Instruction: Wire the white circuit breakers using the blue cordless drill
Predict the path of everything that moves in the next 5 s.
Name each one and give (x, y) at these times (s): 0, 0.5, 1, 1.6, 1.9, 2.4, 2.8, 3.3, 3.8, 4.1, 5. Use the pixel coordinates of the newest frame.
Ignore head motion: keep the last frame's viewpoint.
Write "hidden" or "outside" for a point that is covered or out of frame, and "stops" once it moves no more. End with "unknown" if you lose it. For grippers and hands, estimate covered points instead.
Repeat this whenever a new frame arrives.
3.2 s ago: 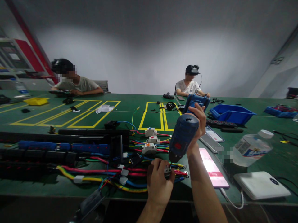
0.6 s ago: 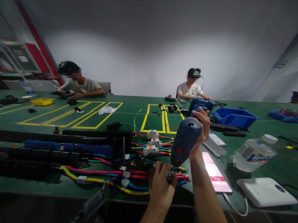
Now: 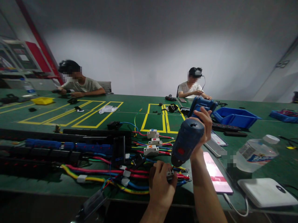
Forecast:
blue cordless drill: (189, 136) (193, 138) (196, 139) (196, 139) (194, 138) (191, 138) stops

